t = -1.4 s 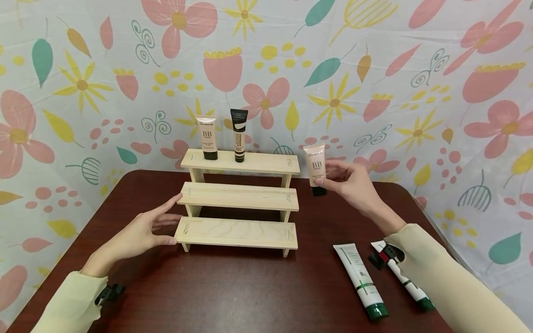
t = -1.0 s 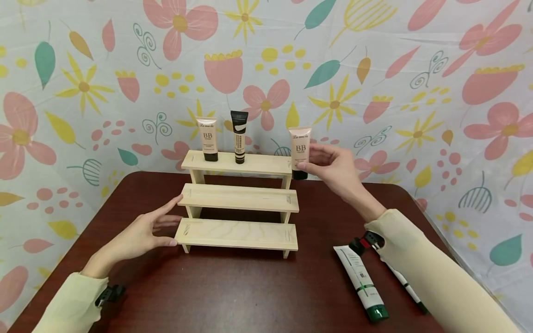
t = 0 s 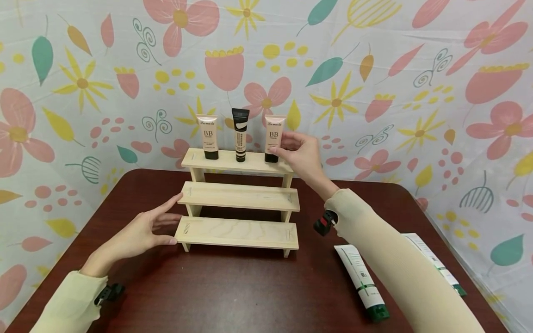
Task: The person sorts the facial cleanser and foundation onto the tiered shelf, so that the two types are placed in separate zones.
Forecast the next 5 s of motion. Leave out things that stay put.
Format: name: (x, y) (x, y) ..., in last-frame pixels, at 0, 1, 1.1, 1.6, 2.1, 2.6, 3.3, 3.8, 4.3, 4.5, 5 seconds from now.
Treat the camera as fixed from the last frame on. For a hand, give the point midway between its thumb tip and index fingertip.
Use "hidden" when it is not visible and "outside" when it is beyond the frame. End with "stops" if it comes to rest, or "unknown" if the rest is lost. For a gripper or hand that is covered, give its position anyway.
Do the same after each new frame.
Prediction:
right hand: (282, 142) (278, 144) (279, 144) (279, 145) (289, 148) (315, 172) (342, 207) (361, 244) (369, 265) (371, 269) (369, 270)

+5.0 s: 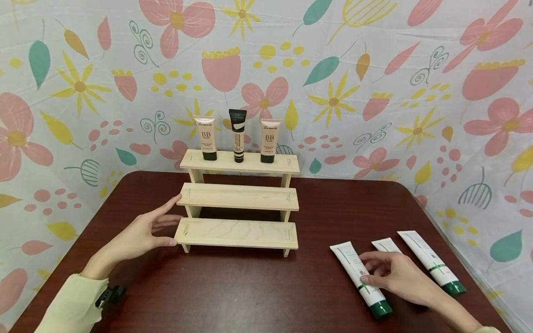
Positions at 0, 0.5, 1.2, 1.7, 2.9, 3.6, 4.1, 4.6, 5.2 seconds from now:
white cleanser tube with green cap: (361, 278) (354, 271) (354, 271) (351, 270) (347, 259) (347, 239) (336, 229) (318, 212) (282, 204)
right hand: (368, 268) (360, 261) (365, 263) (359, 265) (355, 257) (355, 240) (343, 233) (325, 217) (291, 209)

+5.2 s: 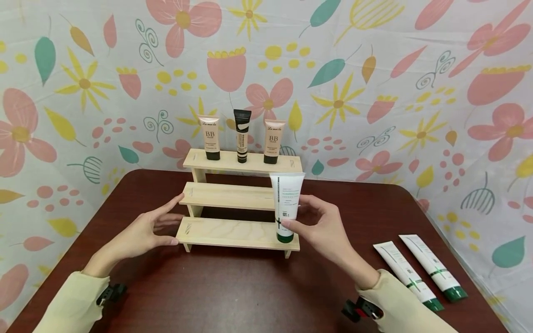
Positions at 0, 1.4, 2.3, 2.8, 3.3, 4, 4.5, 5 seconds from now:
white cleanser tube with green cap: (286, 206) (222, 173) (209, 168) stops
right hand: (294, 211) (232, 179) (218, 175) (216, 174) (216, 173) (220, 173) (240, 184) (280, 195)

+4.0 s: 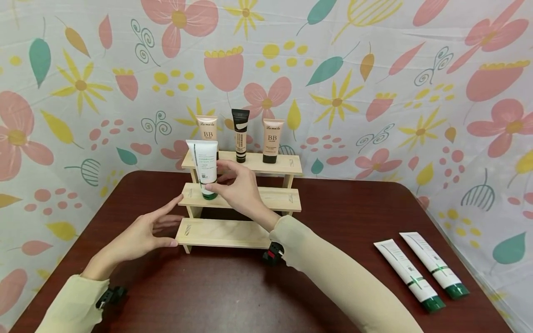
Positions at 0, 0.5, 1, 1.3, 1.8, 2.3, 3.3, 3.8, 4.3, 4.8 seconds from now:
right hand: (218, 173) (239, 185) (280, 194) (308, 197) (346, 208) (379, 228) (413, 261) (406, 257) (404, 260) (401, 261)

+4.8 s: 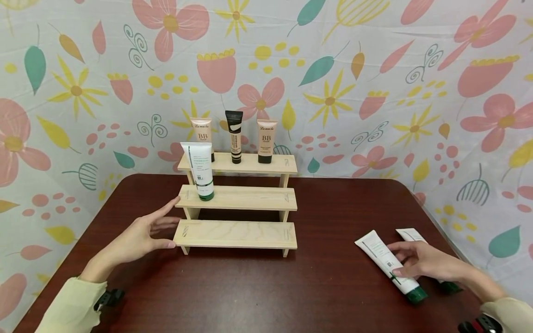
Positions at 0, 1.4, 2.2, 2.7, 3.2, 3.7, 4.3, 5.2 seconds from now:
white cleanser tube with green cap: (390, 265) (358, 241) (330, 214) (308, 197) (286, 183) (264, 174) (242, 169) (236, 169)
right hand: (398, 258) (369, 238) (340, 216) (317, 200) (294, 186) (271, 176) (251, 173) (245, 173)

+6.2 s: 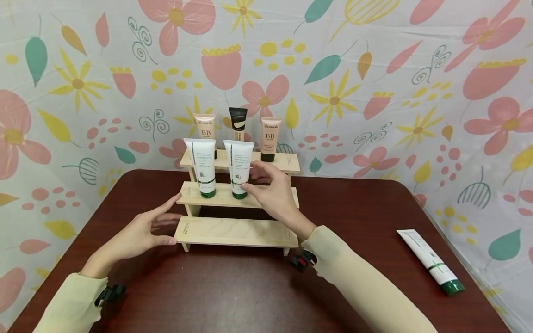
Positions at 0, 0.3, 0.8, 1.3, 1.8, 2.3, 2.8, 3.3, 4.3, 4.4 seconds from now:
right hand: (253, 175) (269, 183) (305, 203) (338, 220) (362, 225) (388, 228) (419, 235) (434, 244) (441, 254) (440, 254)

